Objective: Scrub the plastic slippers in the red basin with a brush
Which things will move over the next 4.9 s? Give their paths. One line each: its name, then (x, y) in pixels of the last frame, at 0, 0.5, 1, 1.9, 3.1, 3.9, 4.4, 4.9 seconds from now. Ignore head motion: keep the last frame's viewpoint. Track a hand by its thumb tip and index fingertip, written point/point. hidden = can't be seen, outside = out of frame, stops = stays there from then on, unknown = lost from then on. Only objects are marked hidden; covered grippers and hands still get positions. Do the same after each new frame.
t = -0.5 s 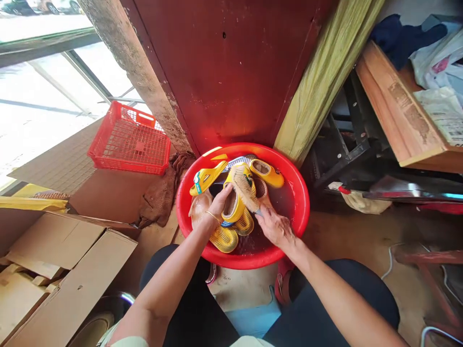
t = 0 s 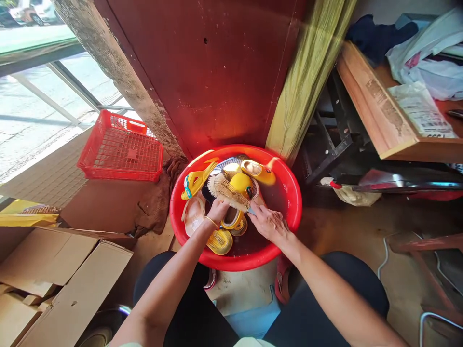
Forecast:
scrub brush with blue handle: (236, 198) (235, 190) (257, 187) (242, 214) (251, 207) (251, 236) (267, 219) (268, 222)
yellow closed-toe slipper: (239, 193) (234, 189) (229, 195) (230, 185) (240, 190) (246, 197) (242, 197) (248, 199)
left hand: (235, 197)/(234, 193) (232, 206)/(225, 193) (229, 199)/(225, 185) (230, 185)/(225, 177) (242, 192)/(235, 182) (243, 196)/(246, 193) (237, 193)/(238, 202) (250, 208)/(243, 202)
right hand: (248, 218)/(247, 205) (251, 208)/(252, 195) (259, 204)/(259, 195) (254, 233)/(245, 213) (252, 213)/(246, 201) (268, 248)/(252, 238) (288, 233)/(276, 227) (278, 229)/(272, 225)

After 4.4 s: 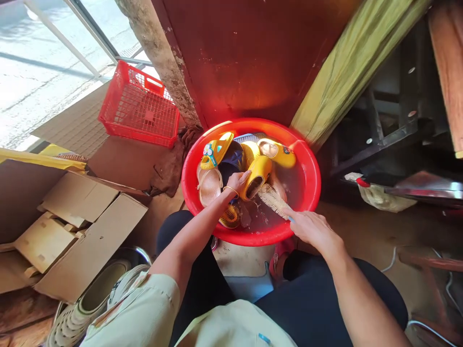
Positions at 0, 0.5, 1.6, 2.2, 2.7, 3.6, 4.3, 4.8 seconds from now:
scrub brush with blue handle: (277, 204) (278, 207) (277, 207) (277, 207) (276, 208) (293, 195) (259, 180) (260, 190)
yellow closed-toe slipper: (255, 177) (262, 180) (261, 180) (263, 180) (264, 184) (256, 167) (255, 179) (237, 171)
left hand: (251, 172)/(250, 182) (262, 190)/(255, 182) (262, 189)/(253, 187) (263, 192)/(253, 187) (258, 202)/(256, 182) (245, 169)/(241, 158) (249, 170)/(250, 163) (228, 153)/(236, 147)
right hand: (298, 222)/(285, 214) (288, 216)/(281, 211) (286, 216)/(281, 211) (286, 216)/(283, 214) (283, 215)/(282, 213) (309, 211)/(302, 199) (277, 200)/(269, 183) (268, 215)/(261, 198)

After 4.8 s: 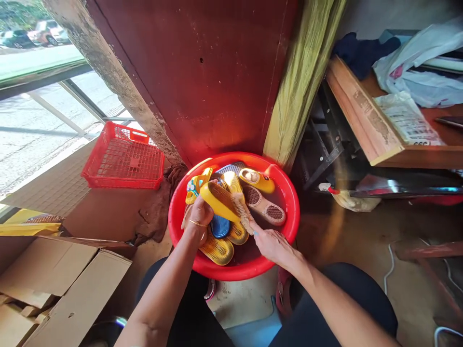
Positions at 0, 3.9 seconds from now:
scrub brush with blue handle: (245, 215) (239, 197)
yellow closed-toe slipper: (220, 201) (231, 215)
left hand: (209, 187)/(217, 180) (221, 207)/(228, 214)
right hand: (257, 238)/(248, 222) (249, 220)/(241, 203)

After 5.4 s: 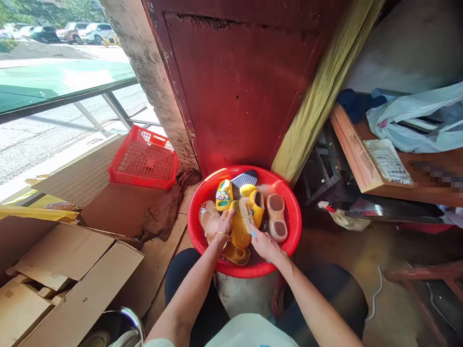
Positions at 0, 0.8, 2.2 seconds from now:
scrub brush with blue handle: (248, 220) (244, 205) (254, 221)
yellow closed-toe slipper: (239, 226) (244, 210) (235, 206)
left hand: (235, 211)/(236, 211) (240, 223)/(237, 209) (237, 213)/(236, 201)
right hand: (257, 240)/(251, 226) (258, 230)/(253, 214) (254, 232)/(254, 219)

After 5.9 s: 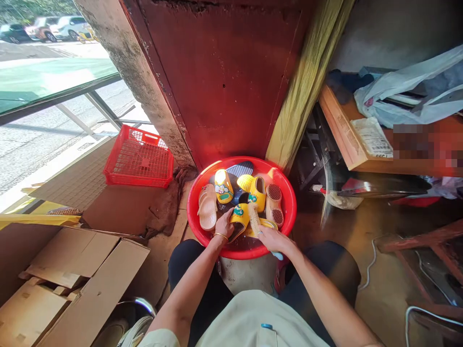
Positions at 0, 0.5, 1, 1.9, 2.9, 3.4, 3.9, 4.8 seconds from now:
scrub brush with blue handle: hidden (280, 222) (276, 220) (278, 216) (247, 206) (245, 206) (245, 206) (244, 230)
yellow closed-toe slipper: (239, 221) (237, 193) (241, 182) stops
yellow sandal with blue insole: (259, 227) (259, 227) (261, 228) (241, 175) (234, 224) (235, 220) (233, 218) (230, 213)
left hand: (232, 227)/(235, 210) (236, 201)/(231, 187) (251, 227)/(255, 207) (248, 188)/(244, 183) (226, 215)/(230, 212) (243, 233)/(233, 214) unknown

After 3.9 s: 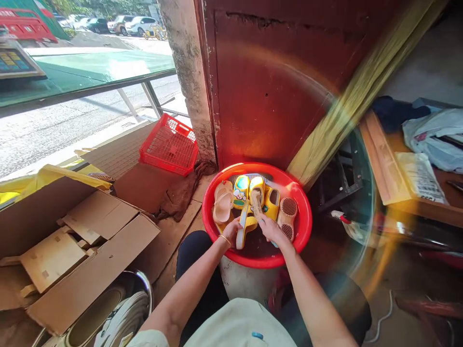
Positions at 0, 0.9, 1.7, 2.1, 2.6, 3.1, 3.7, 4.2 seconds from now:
scrub brush with blue handle: (259, 212) (253, 236) (307, 231) (308, 230) (300, 227) (283, 227) (263, 227) (266, 223)
yellow sandal with blue insole: (246, 220) (245, 215) (260, 189) stops
pale pink sandal: (287, 218) (287, 218) (287, 218) (287, 215) (273, 211) (255, 207) (254, 205) (258, 207)
right hand: (260, 221)/(257, 214) (255, 242)/(248, 234) (307, 233)/(305, 226) (306, 231)/(304, 224) (300, 232)/(299, 223) unknown

